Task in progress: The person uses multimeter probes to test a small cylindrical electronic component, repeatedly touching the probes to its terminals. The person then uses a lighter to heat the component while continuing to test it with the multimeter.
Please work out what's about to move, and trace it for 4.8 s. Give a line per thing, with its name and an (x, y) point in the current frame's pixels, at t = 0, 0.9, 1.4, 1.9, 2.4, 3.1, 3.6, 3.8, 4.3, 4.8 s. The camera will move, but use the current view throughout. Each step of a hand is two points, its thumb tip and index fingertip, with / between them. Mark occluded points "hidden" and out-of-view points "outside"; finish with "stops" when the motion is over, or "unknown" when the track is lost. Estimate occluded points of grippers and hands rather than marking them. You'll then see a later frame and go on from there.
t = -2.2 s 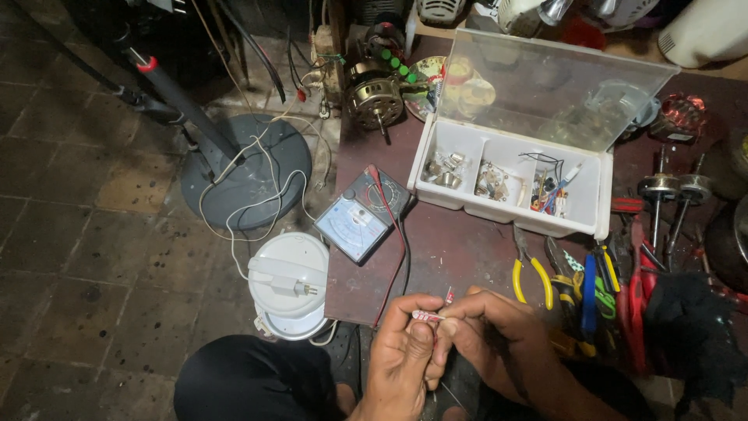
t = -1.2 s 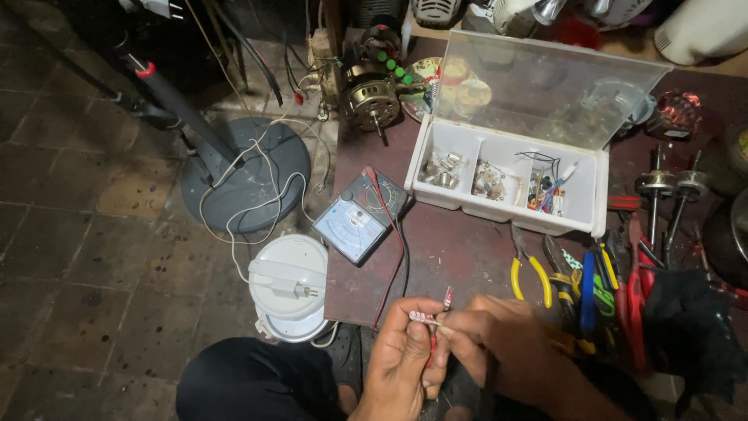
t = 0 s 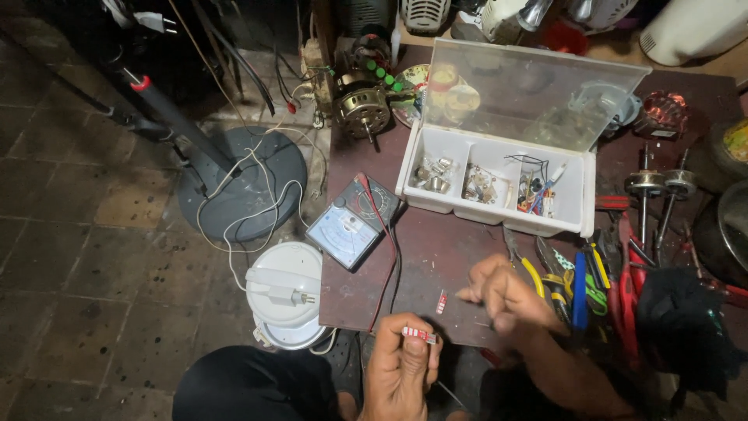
small red-and-white cylindrical component: (418, 334) (427, 337) (428, 336) (429, 336) (430, 335) (430, 336) (392, 304) (398, 301) (419, 321) (436, 321)
black multimeter probe: hidden (490, 296) (485, 294) (483, 296) (486, 301) (486, 301) (512, 275) (502, 283) stops
red multimeter probe: hidden hidden hidden hidden hidden hidden hidden (410, 331) (410, 338) (410, 347)
left hand: (415, 338)/(430, 334) (424, 341)/(439, 335) (426, 340)/(439, 335) (427, 342)/(440, 336) (428, 340)/(442, 336) (428, 338)/(443, 339) (389, 309)/(403, 308) (396, 302)/(410, 303) (415, 329)/(431, 307) (433, 339)/(430, 314)
right hand: (498, 323)/(492, 311) (474, 326)/(454, 324) (472, 321)/(451, 323) (469, 321)/(449, 323) (466, 329)/(449, 324) (465, 333)/(452, 325) (497, 274)/(495, 260) (516, 270)/(500, 253) (440, 334)/(431, 323) (455, 327)/(456, 335)

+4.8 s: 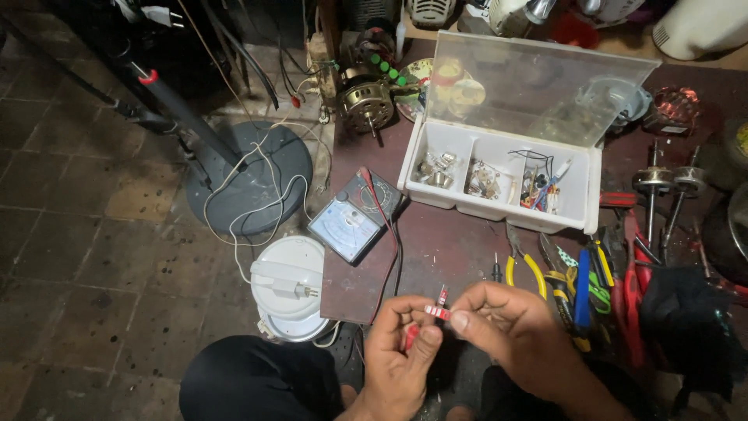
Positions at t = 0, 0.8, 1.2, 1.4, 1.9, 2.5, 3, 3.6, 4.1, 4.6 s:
small red-and-white cylindrical component: (437, 312) (429, 338) (429, 335) (430, 331) (435, 329) (437, 329) (437, 327) (439, 327) (441, 339) (450, 352)
red multimeter probe: (410, 337) (389, 348) (387, 345) (387, 341) (395, 337) (403, 333) (403, 331) (402, 330) (413, 343) (405, 363)
left hand: (434, 330)/(431, 306) (427, 345)/(428, 328) (419, 337)/(427, 320) (417, 333)/(426, 316) (423, 326)/(433, 312) (430, 324)/(445, 313) (429, 322)/(447, 314) (428, 322)/(444, 311) (437, 349)/(451, 327) (433, 339)/(452, 346)
right hand: (456, 318)/(457, 327) (445, 349)/(446, 339) (444, 348)/(444, 327) (448, 346)/(449, 329) (447, 351)/(450, 333) (446, 351)/(447, 336) (445, 351)/(445, 335) (442, 343)/(454, 320) (444, 358)/(446, 340) (457, 358)/(449, 341)

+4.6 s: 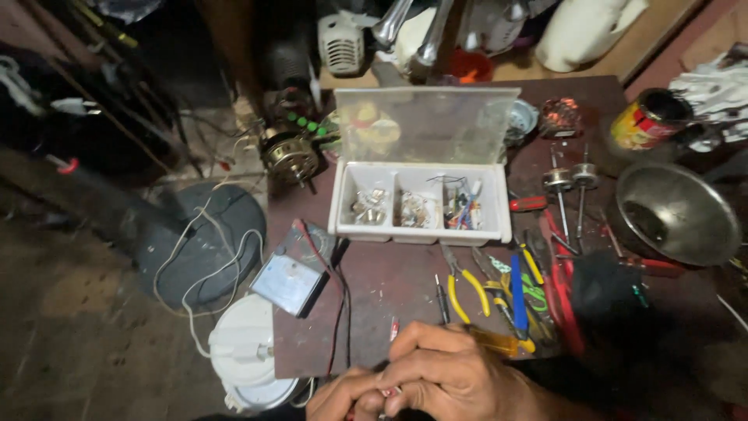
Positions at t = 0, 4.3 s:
small red-and-white cylindrical component: (389, 392) (383, 330)
red multimeter probe: (352, 413) (336, 346)
left hand: (375, 381)/(398, 382) (365, 337)/(362, 350)
right hand: (388, 399)/(382, 382) (385, 338)/(373, 322)

